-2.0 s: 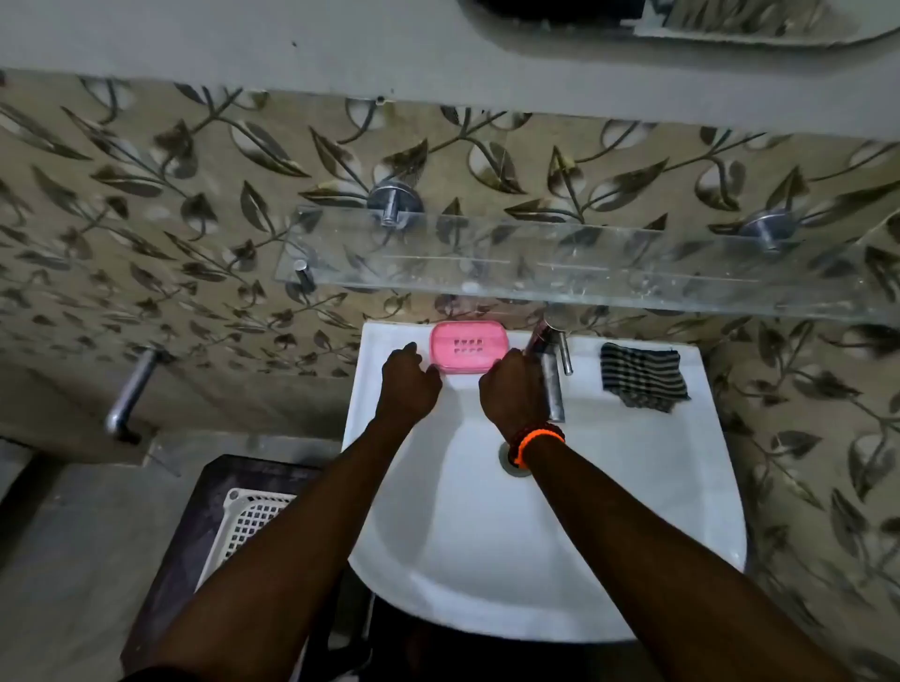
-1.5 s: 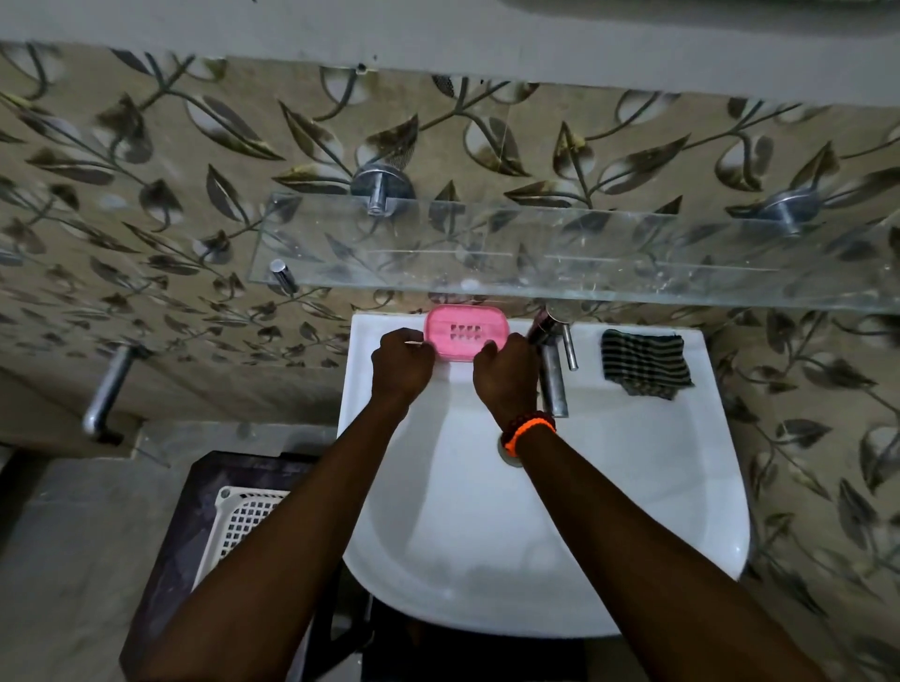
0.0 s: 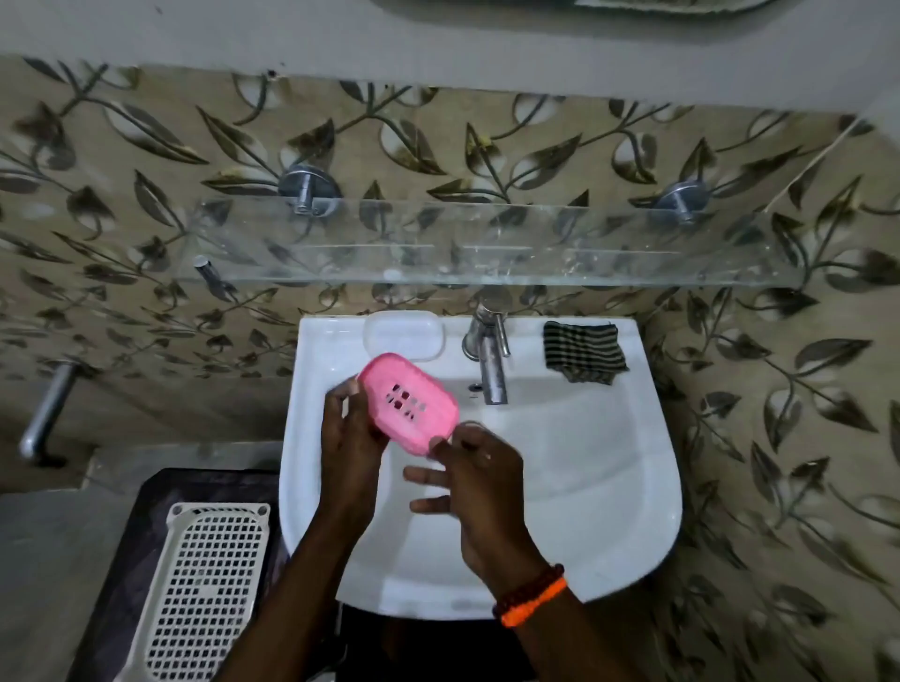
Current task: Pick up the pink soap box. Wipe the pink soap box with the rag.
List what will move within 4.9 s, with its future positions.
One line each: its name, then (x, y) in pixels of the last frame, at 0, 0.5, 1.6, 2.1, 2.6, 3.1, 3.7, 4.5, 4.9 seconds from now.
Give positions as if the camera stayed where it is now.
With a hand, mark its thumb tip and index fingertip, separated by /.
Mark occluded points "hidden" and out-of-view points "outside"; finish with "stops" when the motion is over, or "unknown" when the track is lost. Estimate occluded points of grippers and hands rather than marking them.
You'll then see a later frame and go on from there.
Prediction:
pink soap box: (408, 404) (437, 460) (473, 468) (478, 481) (461, 489) (452, 506) (479, 533) (462, 520) (464, 489)
checked rag: (584, 352) (584, 352) (651, 417) (488, 513) (461, 540) (462, 510) (502, 472) (476, 598) (478, 523)
left hand: (356, 387)/(373, 379) (390, 419)/(441, 420) (423, 418)/(493, 431) (457, 437)/(516, 447) (428, 435)/(491, 435) (420, 434)/(485, 438) (447, 468)/(501, 465) (431, 454)/(490, 449) (428, 435)/(496, 454)
right hand: (433, 440)/(445, 431) (579, 444)/(573, 437) (666, 348)/(687, 404) (478, 506)/(462, 498) (472, 530)/(452, 523) (467, 504)/(454, 495) (506, 456)/(521, 469) (476, 509)/(498, 522) (472, 523)/(453, 498)

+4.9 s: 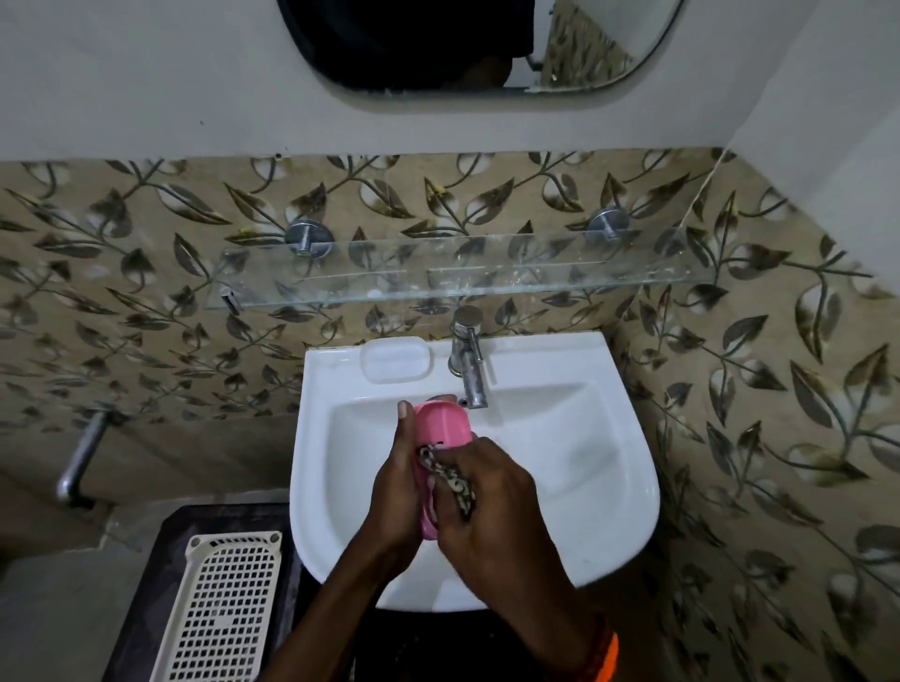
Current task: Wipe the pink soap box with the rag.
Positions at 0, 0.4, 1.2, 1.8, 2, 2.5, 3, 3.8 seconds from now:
pink soap box: (437, 453) (443, 488) (429, 457) (429, 442) (422, 429) (434, 452) (426, 452) (444, 409)
checked rag: (450, 480) (458, 457) (462, 482) (461, 456) (438, 514) (447, 551) (456, 591) (436, 561)
left hand: (405, 408)/(464, 426) (418, 428)/(465, 428) (409, 408)/(445, 387) (411, 382)/(439, 370) (402, 368)/(434, 364) (412, 392)/(450, 387) (407, 393)/(447, 379) (434, 414)/(493, 442)
right hand: (444, 477)/(427, 457) (456, 446)/(446, 428) (448, 472)/(450, 499) (453, 449)/(452, 457) (434, 493)/(428, 510) (451, 508)/(443, 510) (443, 467)/(449, 474) (428, 445)/(428, 460)

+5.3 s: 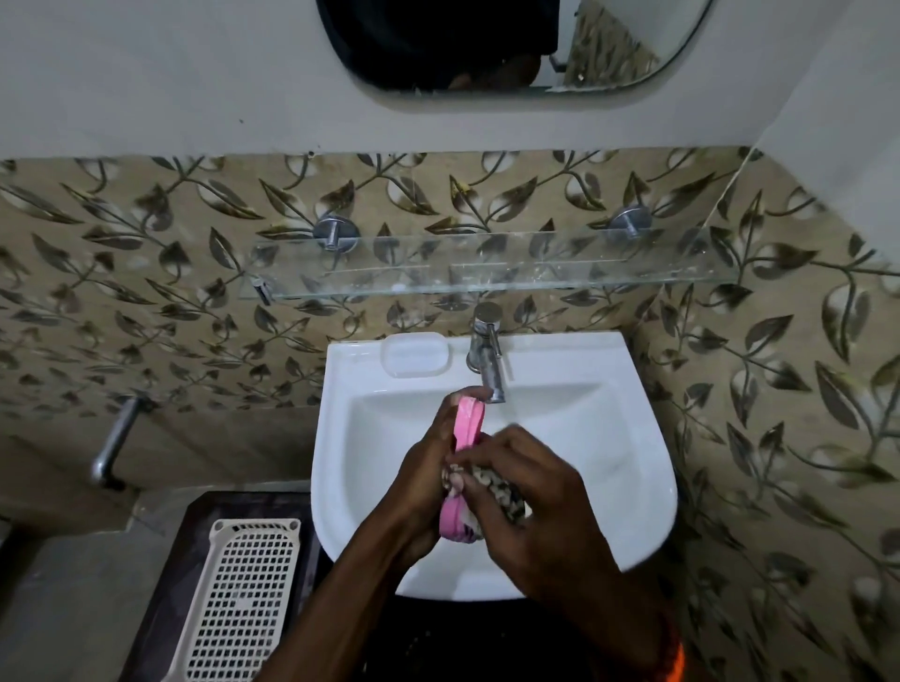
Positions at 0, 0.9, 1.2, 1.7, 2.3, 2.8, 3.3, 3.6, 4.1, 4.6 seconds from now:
pink soap box: (463, 457) (458, 452) (466, 477) (427, 416) (416, 428) (410, 426) (416, 429) (439, 431) (449, 465) (450, 463)
checked rag: (488, 494) (485, 484) (481, 515) (461, 506) (462, 469) (457, 470) (476, 474) (491, 497) (473, 532) (496, 512)
left hand: (473, 398)/(503, 405) (439, 386)/(474, 396) (456, 403)/(486, 425) (400, 351)/(455, 399) (392, 380)/(414, 399) (379, 376)/(412, 387) (386, 378)/(427, 383) (416, 377)/(469, 370) (450, 405)/(473, 439) (449, 403)/(466, 414)
right hand: (467, 472)/(457, 456) (464, 467)/(457, 458) (474, 415)/(470, 409) (442, 461)/(435, 454) (442, 453)/(436, 432) (439, 459)/(429, 446) (452, 449)/(441, 439) (505, 430)/(499, 422) (485, 495)/(474, 468) (485, 486)/(475, 465)

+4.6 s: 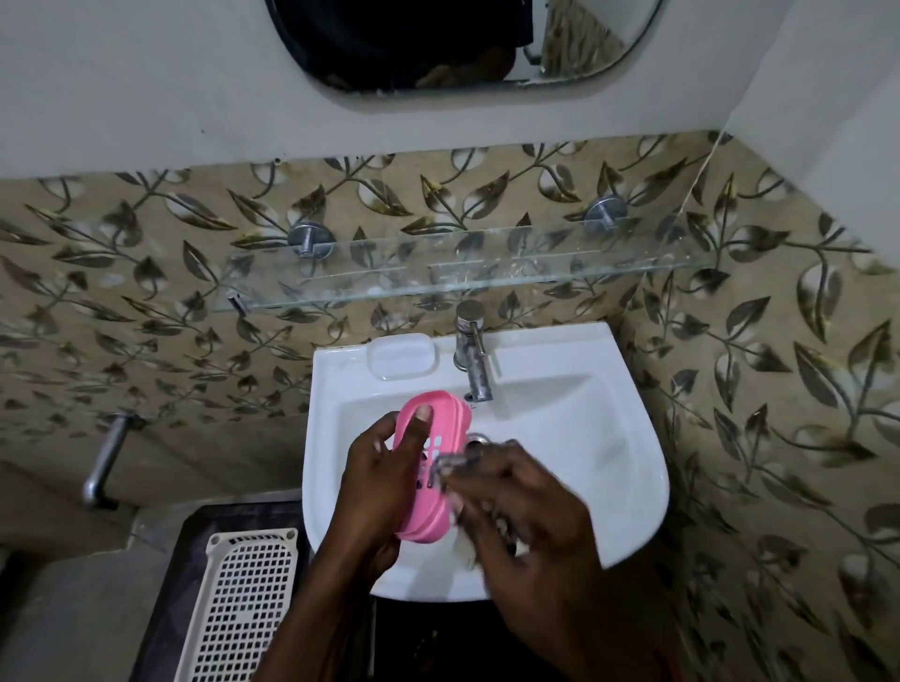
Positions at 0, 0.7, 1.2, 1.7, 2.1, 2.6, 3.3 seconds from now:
pink soap box: (432, 465) (455, 505) (450, 531) (440, 474) (433, 484) (438, 457) (447, 455)
checked rag: (475, 513) (519, 507) (531, 532) (470, 533) (431, 541) (462, 567) (471, 529)
left hand: (427, 405)/(446, 415) (459, 423)/(470, 430) (479, 466)/(473, 445) (452, 436)/(442, 443) (457, 413)/(474, 443) (443, 403)/(427, 446) (448, 399)/(436, 424)
right hand: (464, 488)/(452, 468) (500, 411)/(489, 407) (503, 458)/(488, 453) (469, 489)/(463, 487) (447, 515)/(424, 497) (445, 529)/(428, 513) (478, 485)/(473, 482)

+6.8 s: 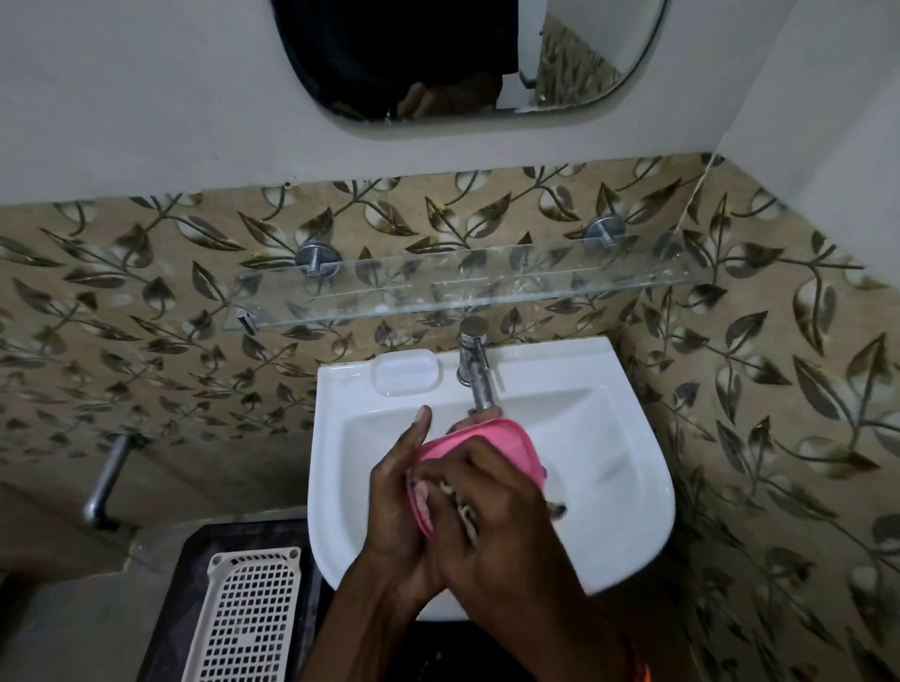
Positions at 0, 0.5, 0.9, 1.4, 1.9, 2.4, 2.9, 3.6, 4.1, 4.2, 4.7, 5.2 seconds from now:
pink soap box: hidden hidden hidden (450, 454) (447, 452) (440, 456) (442, 473) (452, 477) (452, 484) (455, 488) (436, 465) (443, 473)
checked rag: (461, 510) (469, 497) (470, 587) (480, 541) (501, 542) (453, 572) (508, 458) (528, 540) (491, 535) (504, 539) (484, 501) (507, 573)
right hand: (432, 480)/(411, 466) (437, 470)/(420, 458) (453, 514)/(433, 511) (441, 511)/(425, 513) (448, 518)/(430, 510) (451, 525)/(426, 522) (522, 442)/(507, 436) (511, 433)/(508, 430) (509, 423)/(504, 422) (510, 430)/(511, 435) (509, 427)/(508, 429) (484, 445)/(496, 446)

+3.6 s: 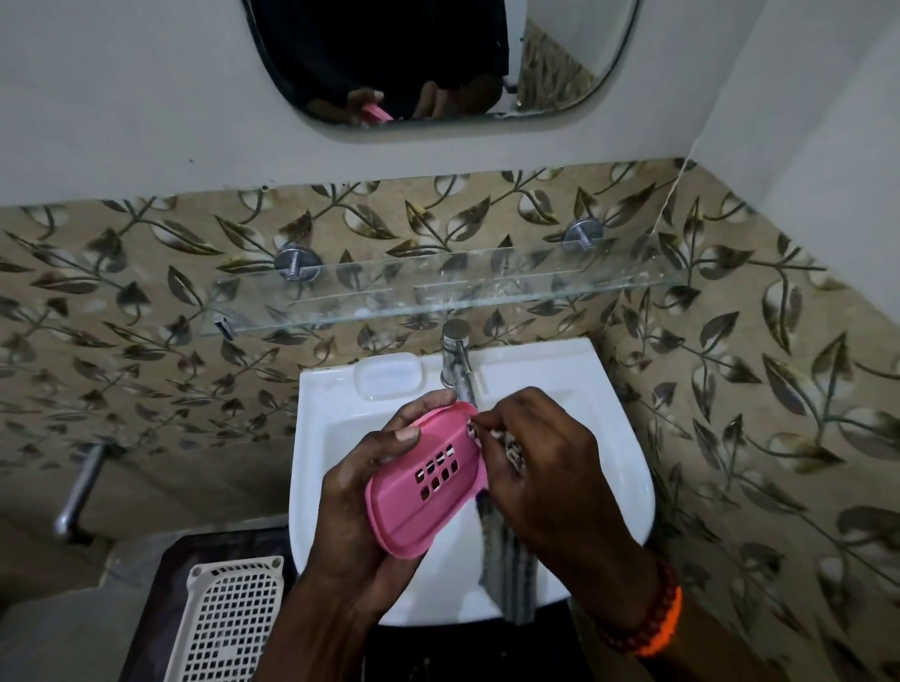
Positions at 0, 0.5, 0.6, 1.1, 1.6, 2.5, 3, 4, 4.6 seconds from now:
pink soap box: (427, 480) (429, 487) (431, 491) (410, 468) (418, 477) (405, 463) (439, 434) (442, 447) (426, 466)
checked rag: (506, 541) (469, 537) (482, 541) (463, 503) (486, 575) (452, 548) (432, 497) (438, 523) (464, 529)
left hand: (432, 457)/(467, 406) (434, 438)/(472, 409) (440, 449)/(469, 412) (410, 451)/(454, 390) (425, 469)/(445, 394) (396, 451)/(420, 385) (426, 416)/(465, 393) (413, 405)/(465, 402) (404, 430)/(446, 397)
right hand: (489, 435)/(486, 432) (487, 425)/(482, 424) (489, 432)/(489, 437) (487, 429)/(485, 431) (463, 447)/(475, 448) (421, 489)/(437, 492) (385, 480)/(389, 484) (398, 508)/(406, 477) (437, 517)/(435, 504)

